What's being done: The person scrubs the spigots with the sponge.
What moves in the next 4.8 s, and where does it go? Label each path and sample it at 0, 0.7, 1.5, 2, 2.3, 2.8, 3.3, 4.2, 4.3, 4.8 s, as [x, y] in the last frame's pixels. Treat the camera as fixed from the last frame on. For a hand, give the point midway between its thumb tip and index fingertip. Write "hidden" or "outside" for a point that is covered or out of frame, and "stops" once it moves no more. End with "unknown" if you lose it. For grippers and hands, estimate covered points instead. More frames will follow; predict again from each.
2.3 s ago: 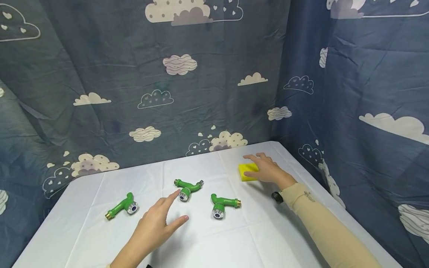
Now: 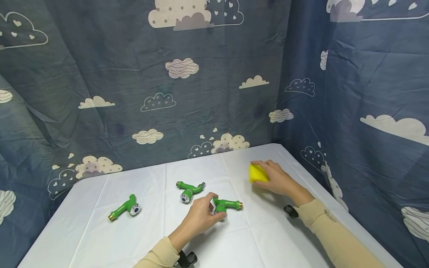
yellow sponge: [258, 174] [266, 182] [258, 185] [236, 190] [218, 199] [221, 192] [224, 190] [223, 191] [224, 190] [223, 193]
green spigot with brass threaded end: [224, 205] [224, 205] [219, 198] [210, 195] [202, 195] [206, 200] [202, 195] [206, 202] [206, 201] [201, 193]
left hand: [228, 205] [230, 206] [220, 199] [209, 192] [207, 194] [204, 194] [200, 190] [204, 195] [204, 194] [199, 189]
right hand: [258, 172] [265, 180] [256, 182] [234, 189] [218, 203] [220, 197] [223, 194] [223, 195] [225, 192] [223, 195]

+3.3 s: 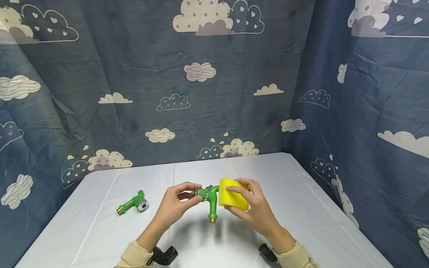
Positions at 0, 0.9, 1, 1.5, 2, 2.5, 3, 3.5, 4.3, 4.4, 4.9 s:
yellow sponge: [233, 194] [232, 195] [234, 194] [232, 196] [225, 208] [234, 195] [229, 201] [227, 204] [238, 192] [234, 195] [226, 206]
green spigot with brass threaded end: [211, 197] [214, 204] [214, 203] [210, 195] [209, 198] [213, 206] [211, 196] [210, 200] [212, 197] [210, 195] [209, 193]
right hand: [232, 198] [231, 199] [233, 197] [232, 200] [225, 212] [233, 198] [228, 206] [228, 209] [238, 194] [233, 198] [227, 211]

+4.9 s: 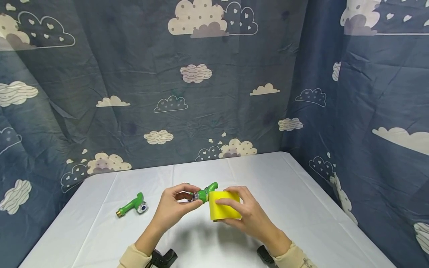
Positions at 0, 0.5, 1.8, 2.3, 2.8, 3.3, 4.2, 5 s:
yellow sponge: [225, 205] [231, 195] [227, 200] [229, 199] [232, 195] stops
green spigot with brass threaded end: [207, 194] [210, 202] [207, 186] [193, 174] [201, 181] [199, 180] [215, 197] [209, 188]
left hand: [208, 196] [207, 197] [208, 191] [191, 182] [199, 188] [198, 189] [218, 196] [211, 193]
right hand: [225, 210] [231, 199] [227, 205] [229, 203] [232, 198] stops

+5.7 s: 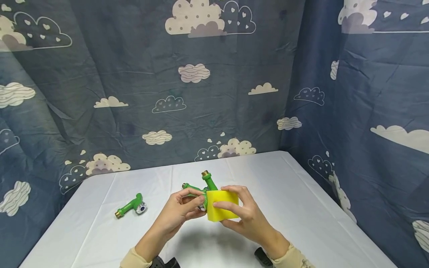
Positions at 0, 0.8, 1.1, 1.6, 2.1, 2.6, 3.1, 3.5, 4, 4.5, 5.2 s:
yellow sponge: [223, 205] [233, 192] [226, 201] [228, 198] [234, 192] [223, 206] [229, 196] [233, 193] [233, 192] [228, 198] [230, 195]
green spigot with brass threaded end: [210, 187] [204, 193] [203, 191] [204, 192] [202, 191] [213, 189] [212, 210] [213, 207] [208, 196] [210, 197] [209, 200]
left hand: [212, 196] [203, 194] [204, 192] [205, 194] [200, 192] [214, 200] [214, 204] [213, 205] [207, 196] [213, 199] [208, 201]
right hand: [223, 211] [233, 195] [227, 205] [229, 202] [234, 195] [224, 211] [230, 201] [233, 197] [234, 194] [228, 201] [230, 197]

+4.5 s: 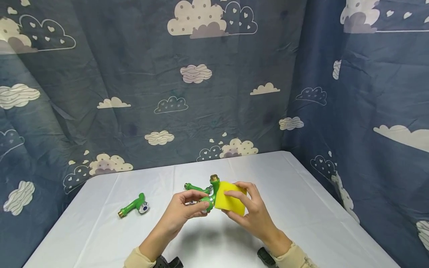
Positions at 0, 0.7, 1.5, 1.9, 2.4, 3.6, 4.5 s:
yellow sponge: [230, 198] [232, 195] [234, 193] [233, 196] [234, 194] [227, 201] [227, 208]
green spigot with brass threaded end: [212, 197] [211, 200] [203, 187] [210, 192] [209, 191] [210, 198] [217, 215]
left hand: [215, 199] [211, 201] [201, 187] [210, 192] [207, 189] [217, 201] [216, 208]
right hand: [230, 201] [232, 197] [235, 194] [235, 197] [237, 195] [228, 204] [228, 203]

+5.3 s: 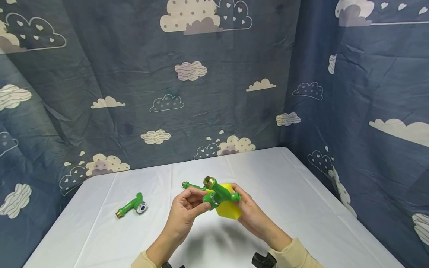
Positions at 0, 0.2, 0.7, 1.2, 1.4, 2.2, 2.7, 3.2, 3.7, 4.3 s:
yellow sponge: [229, 204] [227, 205] [222, 208] [224, 198] [228, 193] [231, 204] [224, 199] [229, 188] [220, 196] [214, 189]
green spigot with brass threaded end: [220, 195] [217, 190] [201, 181] [208, 186] [211, 192] [217, 205] [213, 187] [212, 189] [202, 194] [198, 186]
left hand: [215, 198] [214, 196] [204, 191] [214, 196] [213, 197] [212, 200] [209, 195] [207, 190] [202, 188] [206, 185]
right hand: [229, 190] [230, 191] [227, 197] [225, 201] [230, 195] [232, 191] [229, 187] [230, 187] [221, 197] [216, 190]

